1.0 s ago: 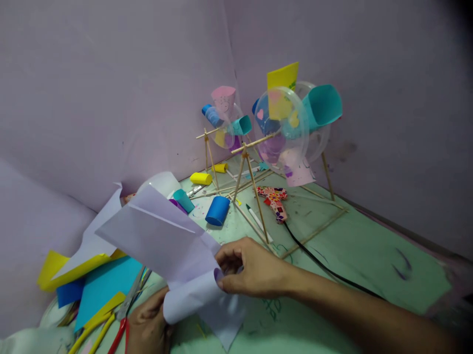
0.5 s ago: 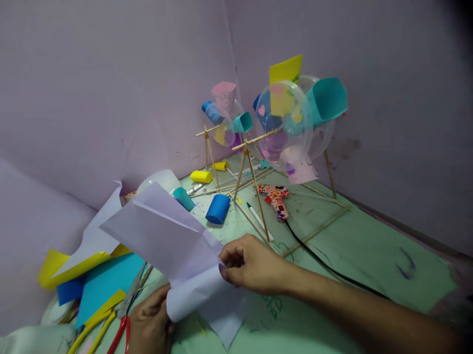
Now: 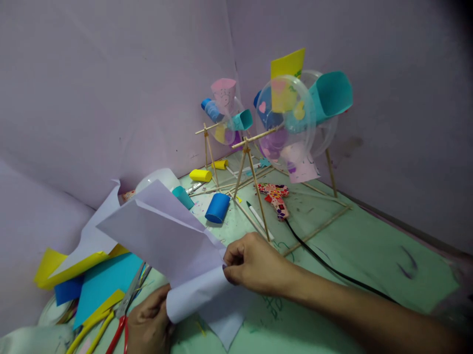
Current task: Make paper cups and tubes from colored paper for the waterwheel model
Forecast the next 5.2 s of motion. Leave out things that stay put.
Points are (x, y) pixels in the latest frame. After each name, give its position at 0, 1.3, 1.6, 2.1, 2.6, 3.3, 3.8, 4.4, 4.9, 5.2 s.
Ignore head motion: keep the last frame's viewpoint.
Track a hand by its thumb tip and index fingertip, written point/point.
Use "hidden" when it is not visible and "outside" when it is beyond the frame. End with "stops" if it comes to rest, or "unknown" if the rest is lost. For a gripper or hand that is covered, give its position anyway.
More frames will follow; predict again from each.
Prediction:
lavender paper rolled into a tube: (195, 289) (203, 277) (201, 276) (200, 289) (200, 294) (198, 288) (200, 285) (203, 286) (192, 290) (189, 293)
right hand: (226, 274)/(225, 280) (227, 281)/(220, 285) (224, 283)/(223, 287) (222, 294)/(222, 295) (224, 294)/(226, 290) (217, 288)/(222, 287) (222, 278)/(224, 283) (222, 282)/(225, 287) (222, 280)/(219, 285) (225, 280)/(216, 287)

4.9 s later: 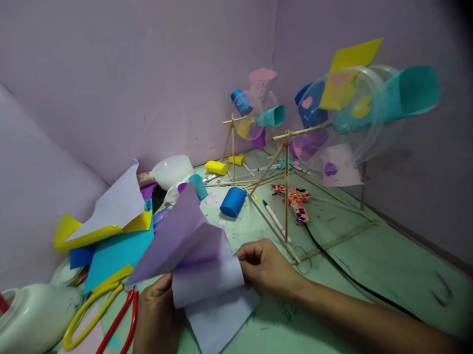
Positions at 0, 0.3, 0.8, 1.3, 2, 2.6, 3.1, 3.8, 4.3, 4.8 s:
lavender paper rolled into a tube: (207, 276) (205, 278) (210, 272) (225, 262) (228, 267) (226, 269) (230, 270) (236, 278) (232, 290) (230, 291)
scissors with red and yellow handles: (124, 291) (124, 291) (124, 291) (129, 288) (135, 289) (49, 339) (93, 343) (147, 349) (152, 341) (149, 342)
right hand: (238, 272)/(235, 276) (241, 272)/(233, 277) (238, 267)/(239, 273) (241, 266)/(243, 269) (243, 273)/(245, 273) (245, 273)/(244, 274) (249, 272)/(249, 271) (255, 268)/(252, 270) (249, 278)/(249, 277) (248, 277)/(251, 282)

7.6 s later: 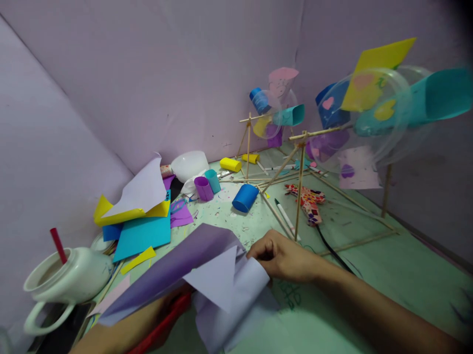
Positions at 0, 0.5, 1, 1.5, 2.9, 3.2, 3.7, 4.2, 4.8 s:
lavender paper rolled into a tube: (236, 298) (235, 307) (231, 305) (228, 279) (212, 285) (214, 278) (215, 277) (205, 284) (203, 286)
scissors with red and yellow handles: hidden hidden (183, 259) (178, 246) stops
lavender paper offcut: (177, 267) (173, 306) (214, 232) stops
right hand: (256, 276)/(248, 283) (253, 280)/(250, 288) (255, 276)/(248, 284) (246, 263)/(238, 265) (229, 290)/(230, 293) (228, 289)/(228, 288) (233, 283)/(234, 289) (238, 278)/(242, 296) (237, 280)/(236, 294)

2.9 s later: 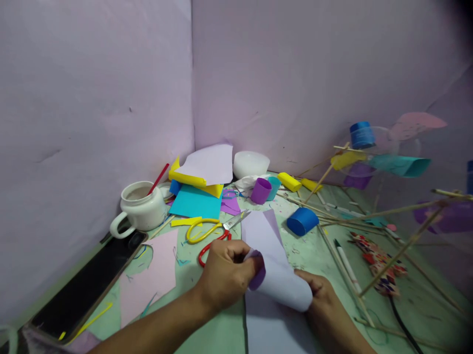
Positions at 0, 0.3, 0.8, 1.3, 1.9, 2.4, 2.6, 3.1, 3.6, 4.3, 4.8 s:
lavender paper rolled into a tube: (280, 283) (284, 278) (282, 277) (270, 277) (266, 278) (261, 269) (259, 269) (262, 268) (272, 280) (279, 287) (279, 285)
left hand: (259, 257)/(251, 279) (270, 261)/(266, 275) (266, 254)/(250, 271) (254, 262)/(253, 263) (249, 255)/(246, 246) (241, 251)/(235, 239) (242, 246)/(234, 238) (244, 246)/(236, 241) (260, 260)/(247, 247) (257, 267)/(264, 267) (250, 266)/(257, 246)
right hand: (282, 298)/(284, 302) (283, 297)/(283, 295) (289, 294)/(290, 301) (303, 293)/(306, 313) (299, 294)/(297, 307) (306, 291)/(297, 294) (302, 289)/(291, 285) (308, 295)/(297, 296) (306, 290)/(290, 280) (281, 290)/(274, 273) (280, 293)/(275, 272)

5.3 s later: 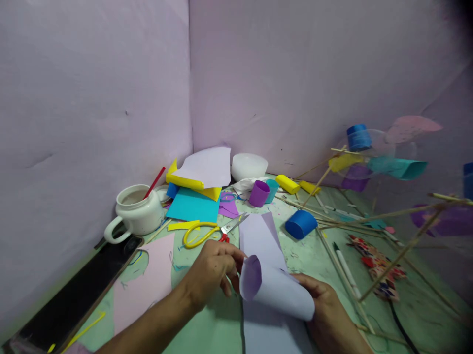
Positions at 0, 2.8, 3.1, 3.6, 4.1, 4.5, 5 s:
lavender paper rolled into a tube: (277, 289) (298, 285) (288, 273) (300, 289) (299, 292) (300, 292) (305, 260)
right hand: (278, 299)/(275, 280) (322, 278)/(309, 271) (321, 288)/(305, 277) (318, 295)/(300, 280) (313, 286)/(299, 277) (320, 286)/(307, 282) (315, 268)/(310, 262)

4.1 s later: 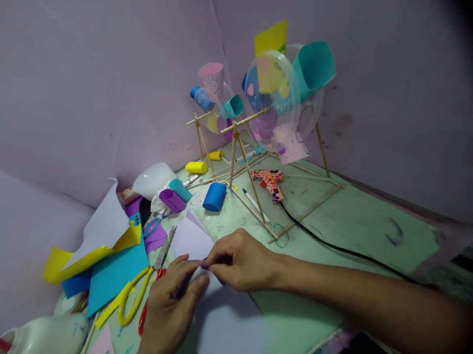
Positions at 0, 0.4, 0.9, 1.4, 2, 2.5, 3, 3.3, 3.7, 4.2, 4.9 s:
lavender paper rolled into a tube: (207, 283) (198, 290) (199, 252) (195, 278) (171, 278) (191, 277) (199, 275) (195, 276) (196, 277) (200, 281) (196, 284)
left hand: (203, 277)/(205, 266) (176, 270)/(183, 264) (162, 281)/(164, 249) (159, 283)/(167, 283) (158, 274)/(153, 268) (177, 279)/(172, 270) (161, 293)/(174, 288) (152, 309)/(172, 286) (157, 297)/(168, 298) (177, 274)/(171, 299) (174, 274)/(175, 301)
right hand: (212, 268)/(201, 271) (215, 264)/(205, 271) (214, 247)/(213, 242) (214, 274)/(209, 268) (201, 246)/(203, 258) (221, 274)/(209, 274) (212, 280)/(215, 274) (208, 283)/(213, 276) (208, 281)/(217, 274) (209, 281)/(217, 277) (209, 287)/(215, 282)

